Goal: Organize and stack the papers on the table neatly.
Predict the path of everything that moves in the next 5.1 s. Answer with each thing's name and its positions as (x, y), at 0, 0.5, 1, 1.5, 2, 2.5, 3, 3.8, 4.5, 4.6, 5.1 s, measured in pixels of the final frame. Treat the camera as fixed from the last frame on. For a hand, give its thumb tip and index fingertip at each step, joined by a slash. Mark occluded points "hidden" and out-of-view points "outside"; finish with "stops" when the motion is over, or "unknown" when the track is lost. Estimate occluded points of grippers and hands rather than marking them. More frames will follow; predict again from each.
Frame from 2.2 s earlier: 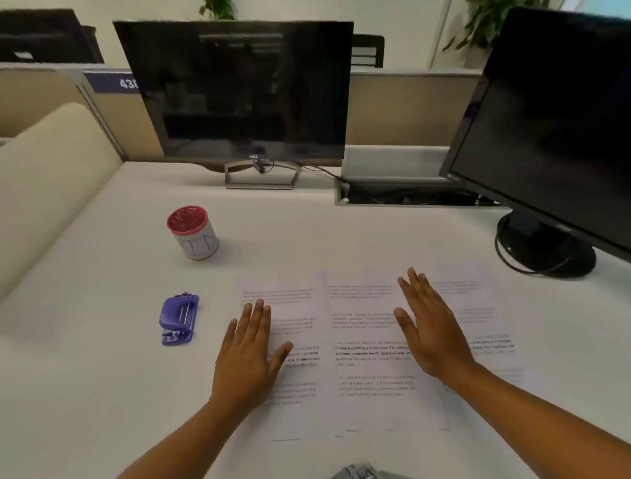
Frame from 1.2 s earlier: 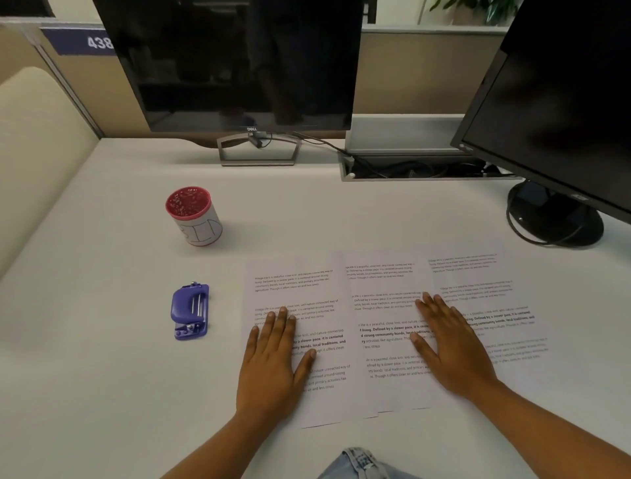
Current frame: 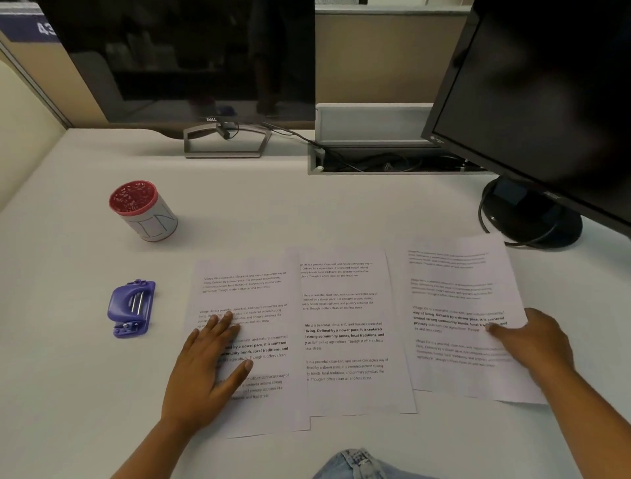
printed paper sheet: (248, 338) (248, 338) (248, 338) (248, 338) (248, 338) (247, 339) (248, 332) (304, 299) (293, 336) (294, 338) (292, 245)
printed paper sheet: (463, 314) (477, 261) (356, 319) (351, 321) (351, 321) (368, 318) (374, 322) hidden hidden hidden hidden
left hand: (246, 358)/(239, 321) (251, 363)/(238, 321) (251, 364)/(238, 322) (251, 366)/(237, 322) (234, 352)/(218, 321) (220, 354)/(174, 343) (209, 334)/(204, 339) (265, 309)/(251, 303) (240, 323)/(226, 308) (241, 328)/(235, 310) (207, 268)/(209, 249)
right hand: (484, 326)/(500, 324) (523, 277)/(523, 278) (396, 321)/(394, 319) (354, 354)/(399, 337) (353, 353)/(375, 344) (385, 342)/(411, 323) (400, 345)/(400, 335) (343, 331)/(346, 318) (355, 317)/(344, 314) (341, 333)/(342, 313) (331, 283)/(339, 254)

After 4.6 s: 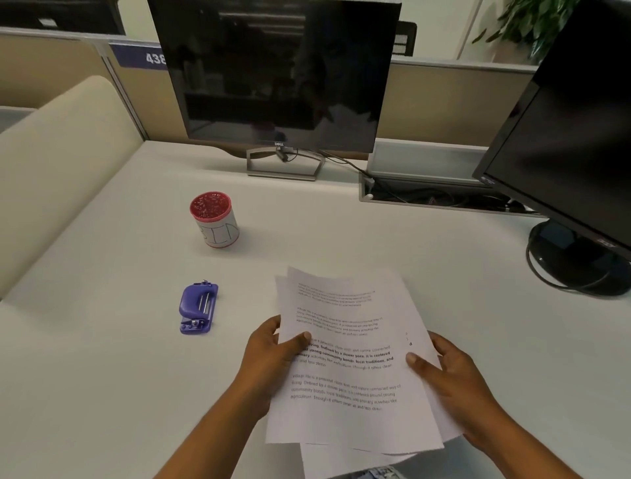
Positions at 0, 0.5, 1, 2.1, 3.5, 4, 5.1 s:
printed paper sheet: (351, 354) (373, 263) (370, 297) (385, 296) (344, 264) (399, 268) (380, 295)
left hand: (312, 336)/(304, 319) (306, 274)/(317, 257) (338, 268)/(335, 245) (350, 269)/(360, 253) (307, 264)/(293, 249) (304, 272)/(302, 246) (314, 294)/(322, 288)
right hand: (407, 353)/(406, 334) (426, 300)/(421, 276) (428, 284)/(426, 266) (426, 289)/(424, 271) (448, 312)/(442, 297) (485, 308)/(473, 289) (446, 300)/(446, 299)

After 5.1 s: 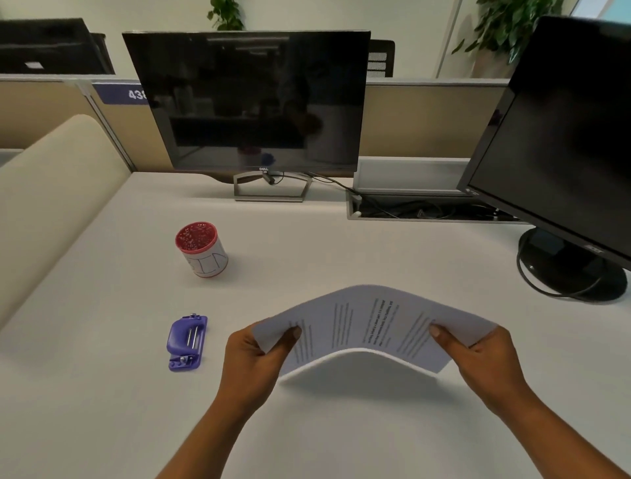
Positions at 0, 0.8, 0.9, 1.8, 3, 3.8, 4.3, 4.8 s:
printed paper sheet: (367, 322) (347, 304) (354, 299) (386, 274) (369, 288) (330, 290) (366, 278) (359, 297)
left hand: (298, 328)/(305, 322) (301, 320)/(300, 311) (310, 324)/(305, 313) (323, 307)/(333, 294) (325, 295)/(320, 272) (305, 304)/(290, 289) (277, 295)/(269, 279) (288, 300)/(284, 293)
right hand: (432, 325)/(433, 323) (425, 345)/(435, 334) (419, 342)/(412, 331) (441, 300)/(436, 281) (413, 301)/(406, 288) (397, 347)/(387, 330) (452, 306)/(438, 292) (450, 308)/(437, 295)

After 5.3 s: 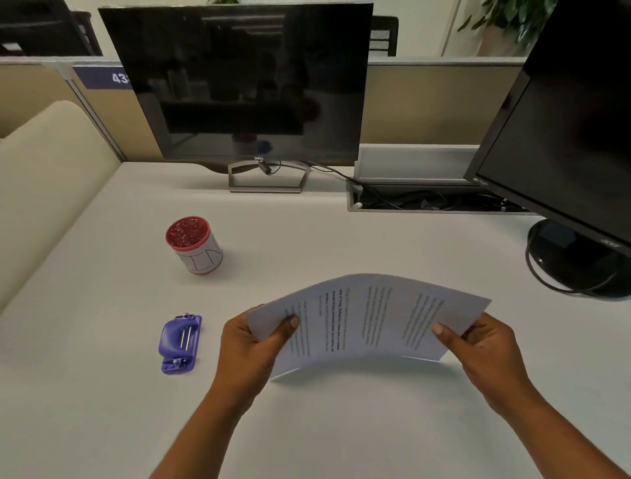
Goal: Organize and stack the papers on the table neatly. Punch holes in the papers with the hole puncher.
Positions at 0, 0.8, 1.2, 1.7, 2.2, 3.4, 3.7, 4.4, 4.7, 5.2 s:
printed paper sheet: (363, 316) (366, 307) (328, 316) (363, 337) (384, 366) (381, 368) (380, 368) (382, 374) stops
purple hole puncher: (179, 343) (179, 343) (179, 343) (179, 343) (179, 343) (227, 344) (265, 358) (296, 367) (299, 369) (308, 367)
left hand: (297, 316)/(299, 309) (297, 312)/(300, 301) (282, 320)/(277, 312) (309, 361)/(294, 345) (215, 344)/(210, 336) (227, 338)/(218, 355) (271, 356)/(252, 374) (305, 374)/(291, 354) (309, 373)/(294, 354) (317, 372)/(302, 353)
right hand: (437, 329)/(439, 311) (444, 311)/(445, 298) (433, 329)/(453, 301) (414, 355)/(403, 339) (425, 364)/(416, 353) (422, 367)/(413, 358) (422, 366)/(413, 356) (427, 379)/(410, 355) (417, 366)/(412, 354) (418, 366)/(411, 356)

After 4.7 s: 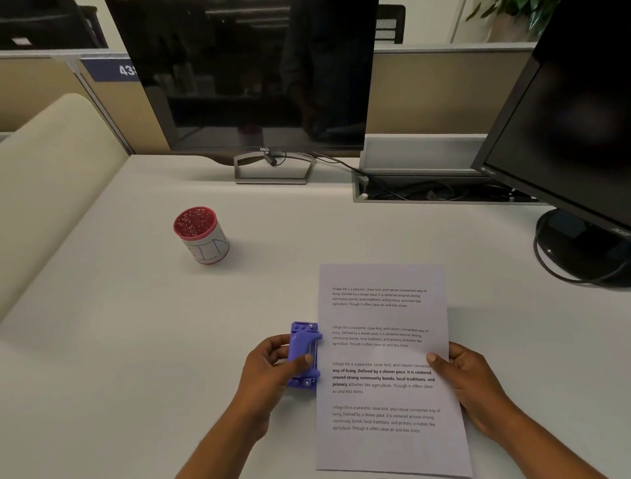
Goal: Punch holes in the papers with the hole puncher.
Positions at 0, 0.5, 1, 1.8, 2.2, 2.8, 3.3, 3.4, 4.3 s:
purple hole puncher: (305, 355) (313, 353) (317, 354) (317, 356) (318, 356) (317, 356) (316, 356) (316, 357) (231, 336)
left hand: (315, 359)/(300, 341) (323, 358)/(307, 340) (323, 352)/(312, 342) (320, 349)/(313, 343) (315, 355)/(310, 348) (325, 351)/(312, 347) (324, 353)/(312, 349) (323, 354)/(311, 349) (223, 330)/(228, 341)

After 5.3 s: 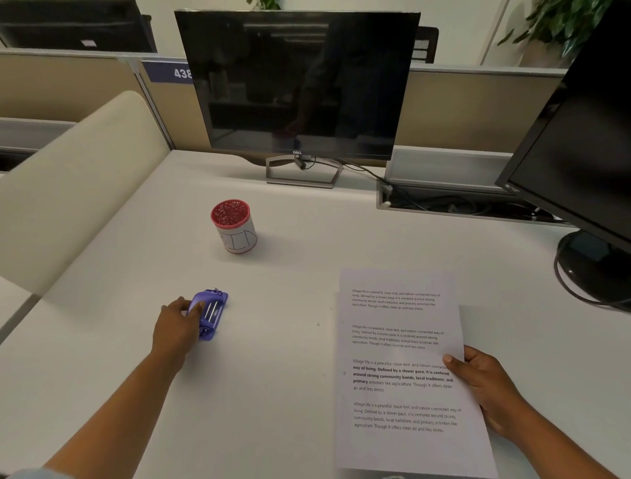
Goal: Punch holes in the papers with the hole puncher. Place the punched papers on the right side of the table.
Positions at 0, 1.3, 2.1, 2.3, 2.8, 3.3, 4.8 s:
printed paper sheet: (406, 362) (418, 363) (505, 310) (513, 293) (513, 276) (512, 276) (508, 285)
left hand: (199, 304)/(199, 311) (355, 353)/(364, 351) (429, 301)/(430, 308) (442, 289)/(442, 296) (447, 275)/(451, 281) (458, 270)/(446, 265) (306, 344)/(285, 312)
right hand: (444, 357)/(433, 349) (466, 377)/(456, 374) (550, 328)/(550, 328) (558, 307)/(560, 309) (549, 290)/(551, 291) (552, 283)/(557, 281) (428, 358)/(426, 331)

